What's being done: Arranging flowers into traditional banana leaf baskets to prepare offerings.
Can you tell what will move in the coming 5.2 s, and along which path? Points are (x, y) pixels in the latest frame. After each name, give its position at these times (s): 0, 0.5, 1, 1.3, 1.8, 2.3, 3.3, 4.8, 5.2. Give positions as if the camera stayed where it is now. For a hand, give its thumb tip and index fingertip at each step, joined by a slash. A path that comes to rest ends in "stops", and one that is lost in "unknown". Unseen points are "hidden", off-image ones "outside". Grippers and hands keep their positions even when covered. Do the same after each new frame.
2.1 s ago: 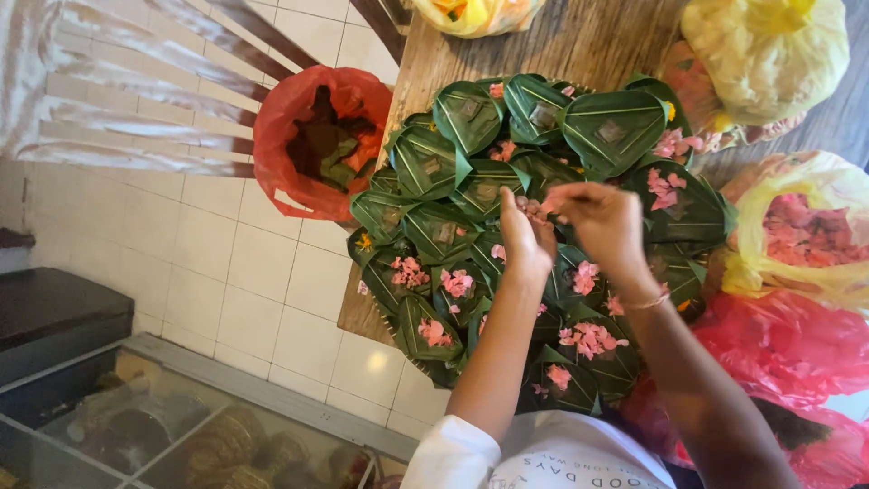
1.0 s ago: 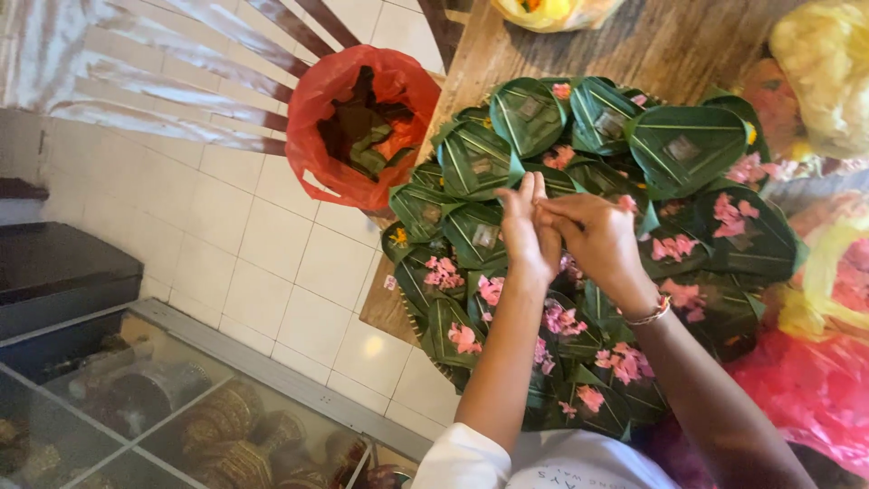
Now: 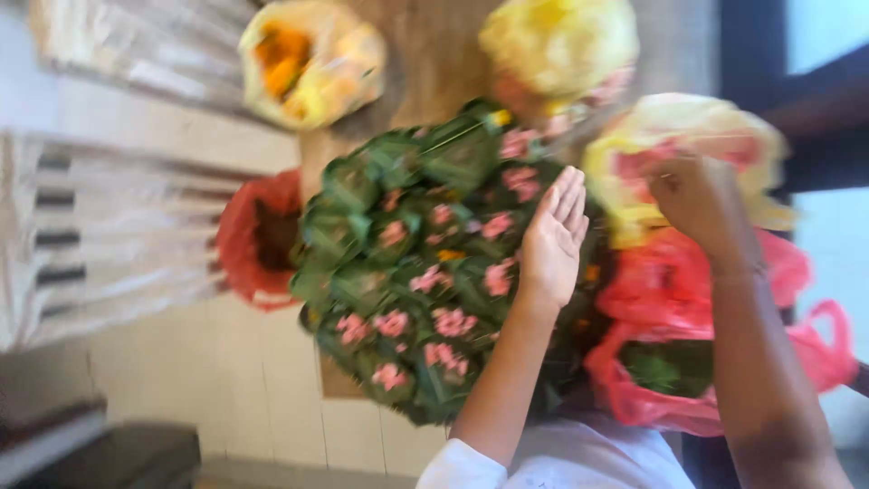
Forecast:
handful of pink petals: hidden (631, 159) (632, 189) (510, 233) (360, 308) (330, 292) (314, 253) (326, 244) (337, 242)
left hand: (546, 193)/(566, 168) (602, 145)/(610, 143) (587, 160)/(625, 156) (497, 226)/(517, 214) (338, 281)/(359, 293) (310, 256)/(323, 273) (313, 227)/(328, 251) (328, 211)/(334, 232) (351, 217)/(347, 228)
right hand: (651, 177)/(650, 179) (635, 167)/(634, 159) (647, 187)/(637, 178) (531, 263)/(521, 247) (344, 357)/(333, 346) (345, 271)/(342, 262) (307, 273)/(306, 263) (332, 233)/(332, 224) (334, 234)/(329, 222)

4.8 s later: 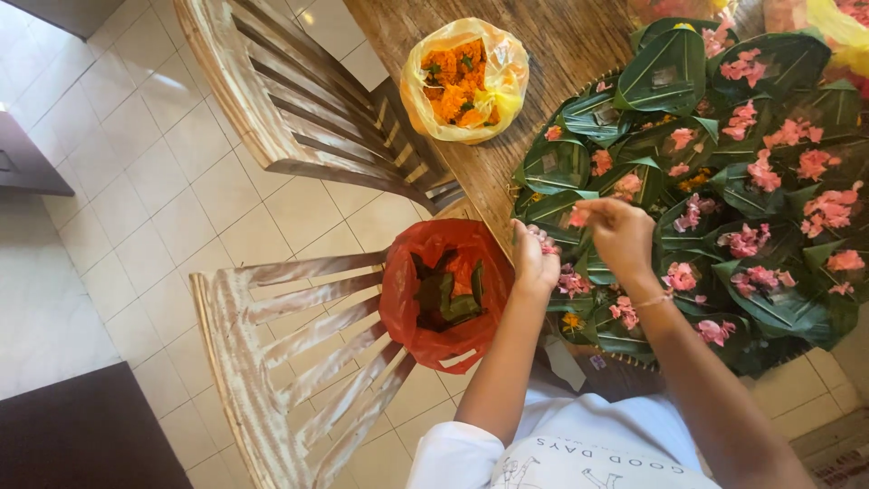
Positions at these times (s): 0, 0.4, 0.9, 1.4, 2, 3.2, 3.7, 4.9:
handful of pink petals: (543, 243) (555, 238) (552, 215) (549, 195) (573, 173) (569, 119) stops
left hand: (513, 218)/(533, 233) (542, 212)/(546, 224) (537, 182)/(574, 188) (529, 182)/(541, 183) (563, 157)/(572, 140) (574, 138)/(581, 139) (680, 201)/(685, 173) (807, 48)/(795, 43)
right hand: (584, 213)/(579, 204) (585, 214)/(574, 204) (573, 207)/(563, 187) (565, 148)/(561, 137) (582, 151)/(581, 130) (659, 121)/(653, 109) (840, 163)/(828, 146) (805, 40)/(806, 36)

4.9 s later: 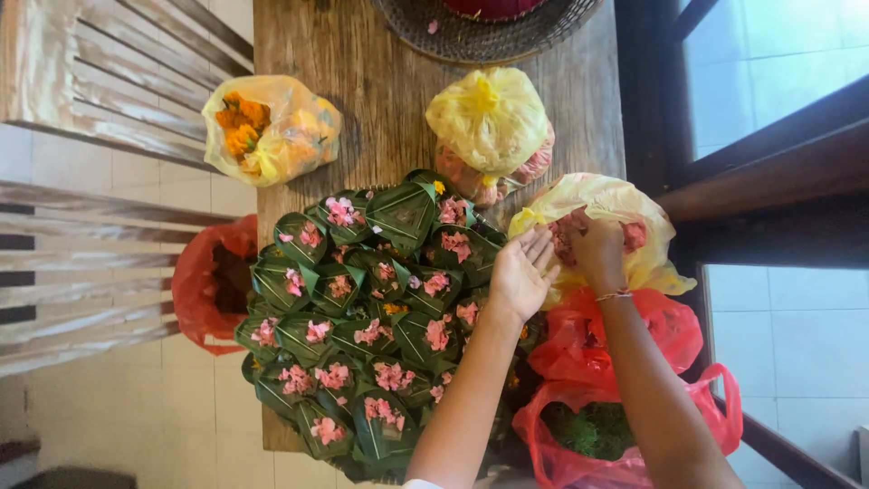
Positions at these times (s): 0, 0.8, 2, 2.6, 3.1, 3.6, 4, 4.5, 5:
clump of pink petals: (570, 234) (466, 222) (393, 186) stops
orange marigold flower: hidden hidden hidden hidden hidden hidden (204, 198) (272, 312) (232, 314)
left hand: (528, 234)/(544, 223) (428, 239)/(442, 221) (206, 436)/(227, 396) (67, 347)/(106, 304) (155, 192)/(171, 172) (226, 163)/(233, 158) (198, 206)/(184, 198) (271, 320)/(277, 307) (239, 326)/(236, 314)
right hand: (568, 223)/(574, 219) (484, 229)/(486, 218) (293, 382)/(277, 354) (177, 309)/(173, 278) (252, 219)/(258, 198) (277, 200)/(292, 186) (217, 224)/(234, 205) (287, 319)/(290, 308) (275, 314)/(267, 309)

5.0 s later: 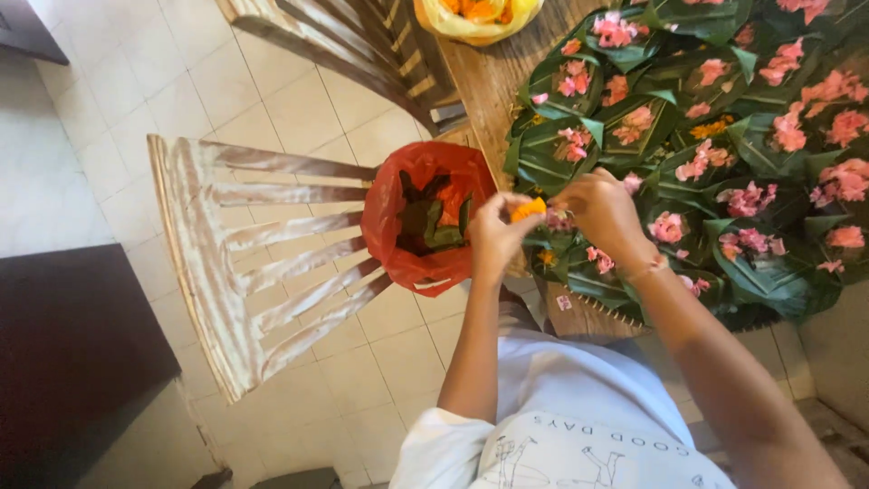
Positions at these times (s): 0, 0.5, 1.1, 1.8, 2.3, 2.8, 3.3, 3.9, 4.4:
orange marigold flower: (528, 209) (534, 198) (566, 204) (585, 218) (559, 210) (618, 214) (664, 213) (635, 211) (648, 231)
left hand: (546, 219)/(530, 209) (533, 206)/(527, 184) (567, 207)/(564, 189) (596, 226)/(593, 207) (565, 216)/(560, 199) (622, 227)/(620, 196) (676, 218)/(672, 207) (641, 218)/(625, 196) (653, 239)/(647, 224)
right hand: (573, 199)/(561, 195) (559, 208)/(553, 200) (622, 193)/(624, 183) (605, 224)/(607, 210) (585, 247)/(583, 240) (648, 231)/(648, 213) (701, 206)/(701, 198) (667, 203)/(670, 202) (667, 238)/(665, 228)

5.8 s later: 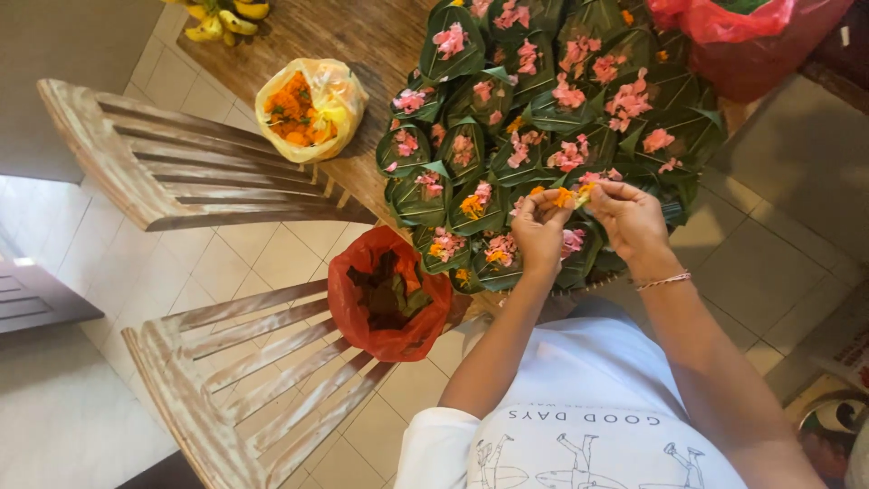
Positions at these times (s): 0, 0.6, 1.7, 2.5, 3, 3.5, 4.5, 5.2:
orange marigold flower: (565, 198) (559, 162) hidden hidden hidden hidden hidden hidden
orange marigold flower: hidden hidden hidden (351, 143) (512, 205) (668, 161) (631, 140) (587, 156)
left hand: (572, 202)/(561, 193) (565, 167)/(550, 164) (350, 177)/(348, 172) (325, 148)/(318, 135) (515, 205)/(517, 190) (679, 169)/(668, 163) (638, 146)/(628, 137) (601, 151)/(587, 149)
right hand: (594, 190)/(591, 185) (614, 171)/(617, 165) (378, 157)/(378, 150) (370, 144)/(375, 138) (534, 208)/(532, 190) (694, 163)/(687, 153) (655, 134)/(644, 126) (626, 109)/(622, 104)

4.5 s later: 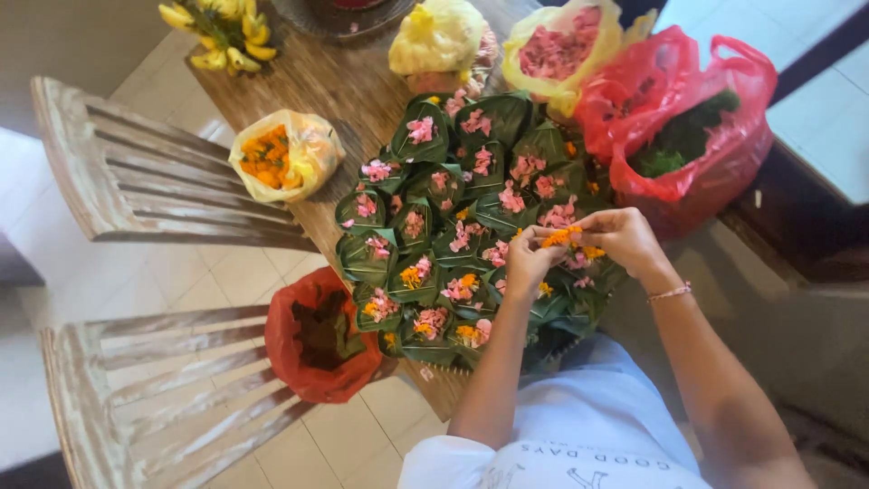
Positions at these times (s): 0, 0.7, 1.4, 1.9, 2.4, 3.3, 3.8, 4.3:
orange marigold flower: (559, 236) (523, 239) (536, 203) (517, 213) (516, 205) (494, 213) (499, 198) (501, 183)
left hand: (565, 242)/(558, 232) (536, 238)/(525, 232) (554, 200)/(534, 193) (531, 210)/(510, 210) (526, 206)/(512, 202) (500, 213)/(486, 208) (507, 195)/(494, 196) (508, 186)/(494, 185)
right hand: (578, 238)/(572, 228) (565, 205)/(564, 198) (553, 194)/(542, 190) (557, 171)/(551, 167) (529, 197)/(512, 191) (502, 195)/(493, 191) (537, 144)/(533, 139) (515, 152)/(506, 149)

